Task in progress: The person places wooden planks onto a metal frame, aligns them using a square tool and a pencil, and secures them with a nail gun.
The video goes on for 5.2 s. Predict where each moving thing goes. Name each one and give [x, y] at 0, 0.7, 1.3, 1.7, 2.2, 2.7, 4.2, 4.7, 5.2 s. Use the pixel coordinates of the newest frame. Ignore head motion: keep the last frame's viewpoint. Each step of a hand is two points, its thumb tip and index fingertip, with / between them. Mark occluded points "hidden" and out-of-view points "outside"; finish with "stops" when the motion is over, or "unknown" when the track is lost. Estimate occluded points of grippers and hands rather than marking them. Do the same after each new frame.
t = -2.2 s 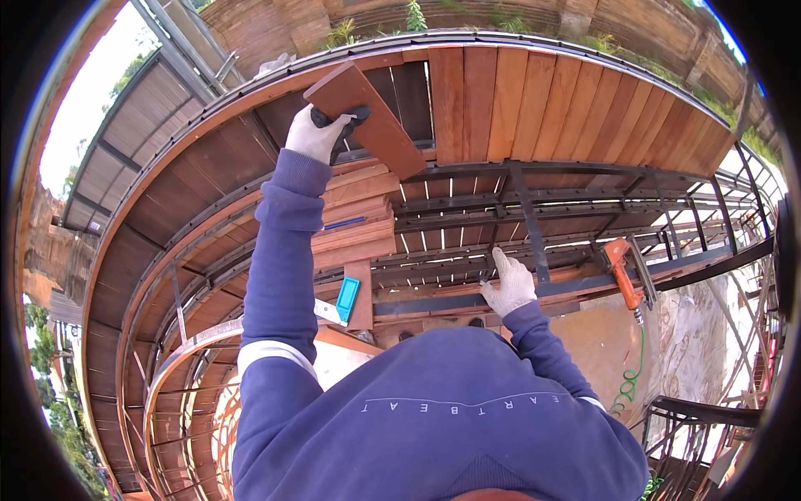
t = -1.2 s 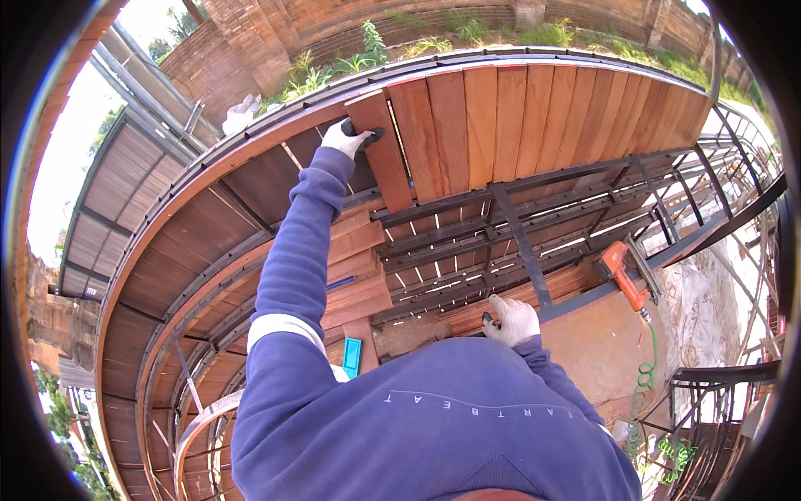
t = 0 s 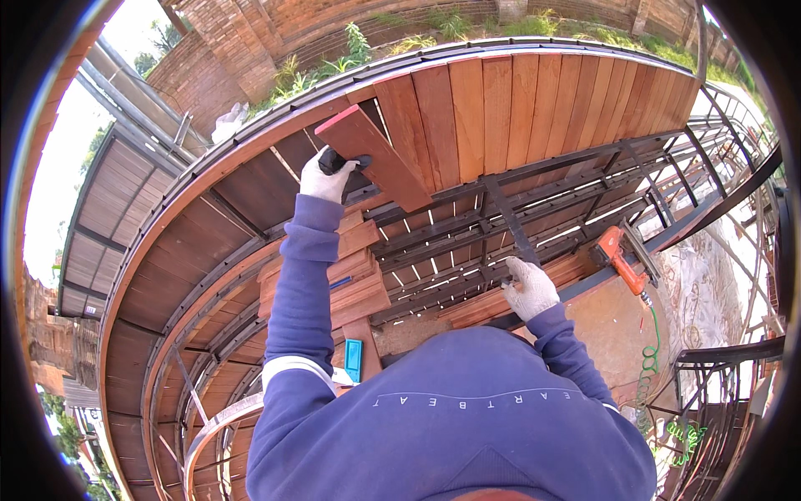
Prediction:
dark reddish-brown plank: [376, 159] [357, 156] [375, 149] [376, 146] [376, 143] [377, 133] [378, 146] stops
light brown knotted plank: [344, 223] [344, 223] [344, 223] [344, 223] [344, 223] [344, 223] [326, 251] [368, 231] [457, 201]
left hand: [360, 166]/[358, 148] [327, 149]/[329, 133] [354, 138]/[342, 131] [352, 110]/[343, 85] [357, 104]/[350, 87] [356, 103]/[347, 92] [349, 108]/[353, 91] [354, 106]/[356, 91] [342, 103]/[347, 90]
right hand: [508, 287]/[510, 260] [496, 303]/[503, 291] [501, 298]/[504, 285] [502, 296]/[504, 284] [399, 222]/[385, 201] [374, 184]/[377, 177] [323, 238]/[317, 233] [385, 238]/[371, 226] [480, 246]/[469, 214]

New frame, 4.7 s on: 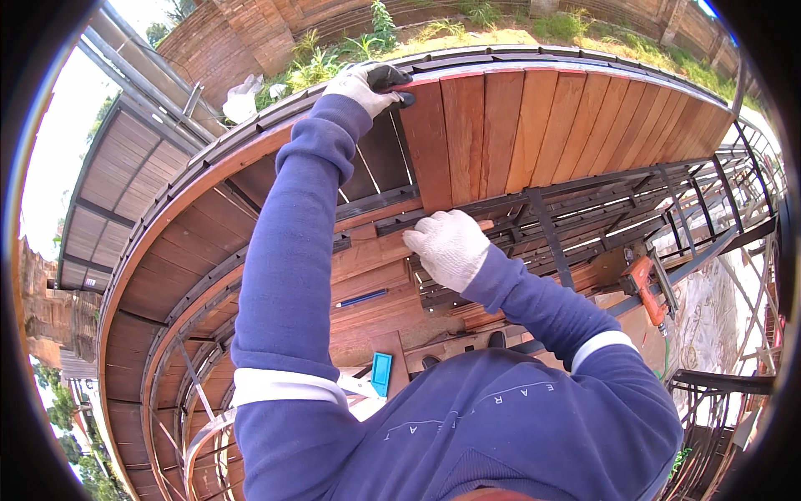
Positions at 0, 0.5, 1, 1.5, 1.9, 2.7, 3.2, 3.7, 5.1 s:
light brown knotted plank: [407, 242] [514, 224] [490, 154] [462, 134] [464, 134] [461, 134] [463, 134] [463, 134] [455, 136]
left hand: [401, 98]/[403, 81] [385, 93]/[391, 78] [400, 94]/[400, 79] [406, 92]/[400, 76] [416, 93]/[404, 74] [414, 97]/[393, 60] [425, 170]/[413, 151] [428, 168]/[420, 155] [425, 172]/[406, 160]
right hand: [428, 255]/[414, 240] [532, 275]/[523, 239] [480, 185]/[491, 177] [458, 163]/[465, 152] [458, 162]/[469, 148] [455, 162]/[468, 149] [453, 163]/[470, 148] [450, 165]/[466, 150] [444, 164]/[461, 152]

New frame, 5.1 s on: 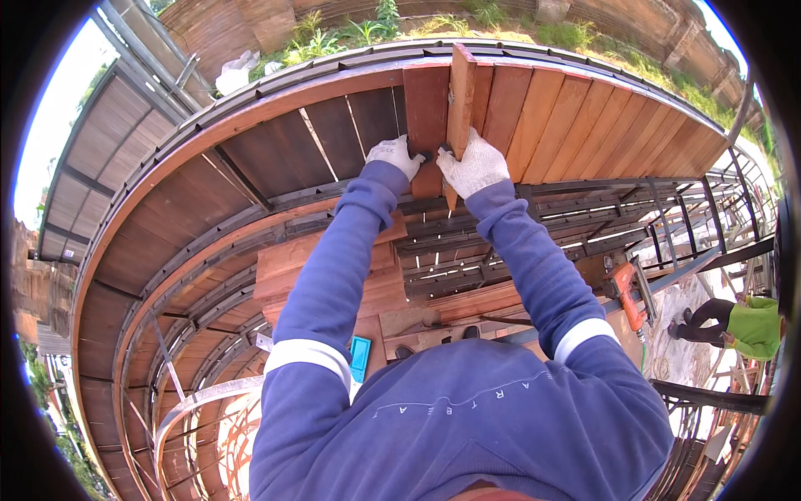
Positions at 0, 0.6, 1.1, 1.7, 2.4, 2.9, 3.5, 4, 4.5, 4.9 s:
dark reddish-brown plank: [427, 128] [429, 131] [390, 125] [388, 126] [426, 127] stops
orange nail gun: [630, 292] [630, 292] [626, 288] [618, 292] [506, 227] [472, 131] [460, 132] [466, 212] [431, 233] [430, 233]
left hand: [422, 157]/[403, 144] [423, 159]/[405, 148] [394, 154]/[377, 142] [392, 157]/[375, 150] [422, 154]/[403, 148] [426, 157]/[412, 152] [427, 157]/[411, 151] [422, 158]/[406, 151] stops
right hand: [443, 151]/[461, 141] [515, 220]/[538, 178] [619, 314]/[631, 294] [621, 309]/[626, 298] [481, 265]/[481, 245] [444, 166]/[448, 165] [437, 166]/[441, 165] [454, 241]/[462, 211] [446, 248]/[443, 218] [443, 248]/[444, 218]

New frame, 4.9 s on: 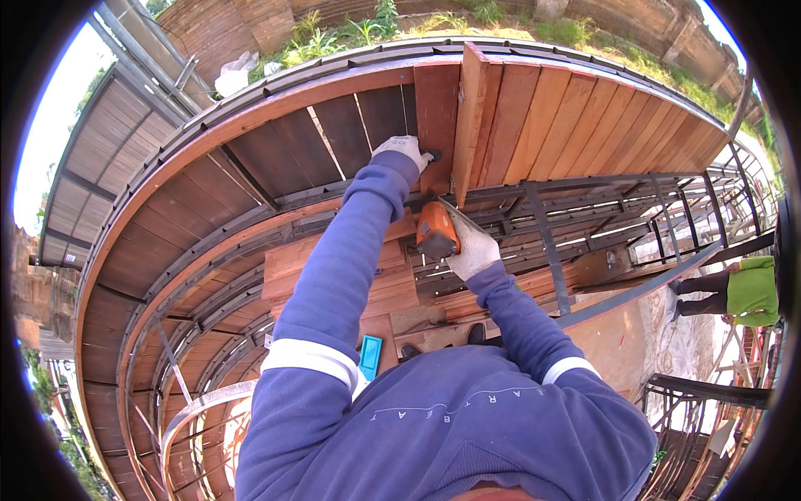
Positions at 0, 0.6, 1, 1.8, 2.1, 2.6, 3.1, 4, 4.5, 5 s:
light brown knotted plank: [471, 121] [471, 121] [471, 121] [471, 121] [471, 121] [471, 121] [471, 121] [313, 287] [315, 345] [321, 315]
orange nail gun: [438, 229] [441, 228] [446, 231] [445, 231] [443, 232] [444, 247] [569, 273] [564, 283] [570, 287] [572, 294]
left hand: [431, 156]/[411, 150] [430, 155]/[409, 151] [429, 157]/[408, 152] [424, 156]/[403, 151] [422, 157]/[402, 152] [411, 153]/[393, 147] [418, 144]/[392, 137] [303, 279]/[302, 271] [296, 338]/[291, 326] [290, 312]/[288, 298]
right hand: [450, 244]/[451, 215] [453, 246]/[457, 212] [453, 249]/[461, 216] [456, 244]/[460, 217] [456, 248]/[460, 220] [462, 259]/[464, 234] [587, 289]/[588, 267] [563, 312]/[578, 274] [567, 319]/[582, 279] [567, 321]/[592, 287]

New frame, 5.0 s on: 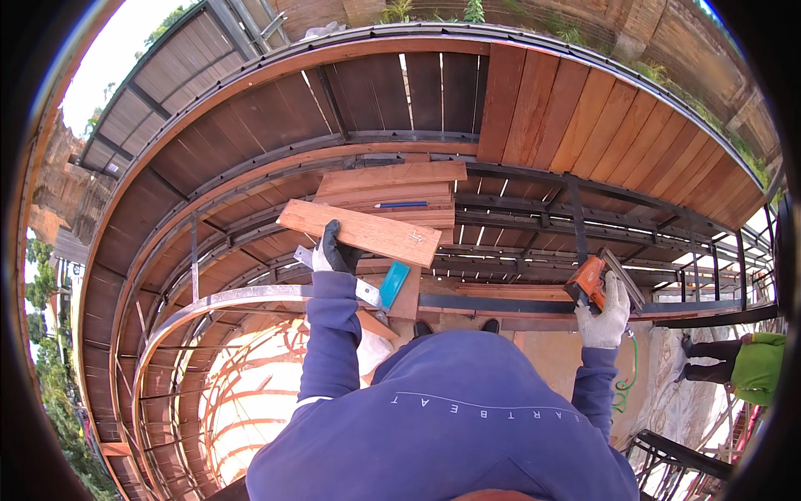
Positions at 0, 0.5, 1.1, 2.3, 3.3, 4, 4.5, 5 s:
light brown knotted plank: [360, 232] [386, 151] stops
orange nail gun: [593, 282] [602, 289] [602, 289] [590, 281] [595, 264] stops
left hand: [333, 222]/[333, 215] [371, 142]/[376, 146] [344, 149]/[351, 157] [499, 298]/[489, 287] [413, 431]/[406, 432] [417, 423]/[413, 422] unknown
right hand: [584, 306]/[612, 275] [544, 340]/[565, 320] [562, 334]/[580, 318] [588, 308]/[601, 295] [590, 303]/[602, 279] [588, 304]/[601, 279] stops

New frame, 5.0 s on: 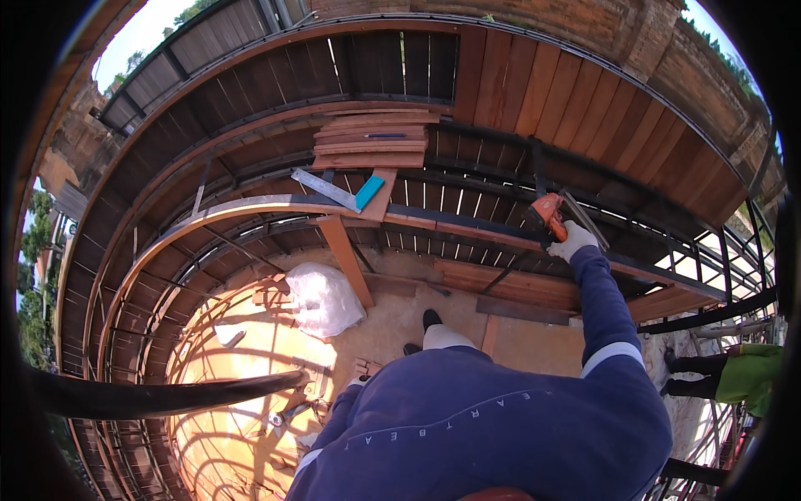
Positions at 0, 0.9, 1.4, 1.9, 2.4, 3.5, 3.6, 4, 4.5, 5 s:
orange nail gun: [554, 215] [555, 216] [554, 216] [555, 216] [553, 215] hidden hidden hidden hidden [524, 193]
long wooden board: [345, 259] [345, 259] [345, 259] [345, 259] [345, 259] [344, 255] [344, 249] [319, 250] [233, 239] [293, 256]
right hand: [551, 251]/[566, 230] [551, 251]/[567, 228] [552, 251]/[565, 230] [554, 249]/[566, 227] [555, 248]/[570, 222] [396, 139]/[393, 136] [394, 137]/[393, 136] [399, 139]/[395, 135] [399, 140]/[396, 138] [395, 147]/[394, 140]

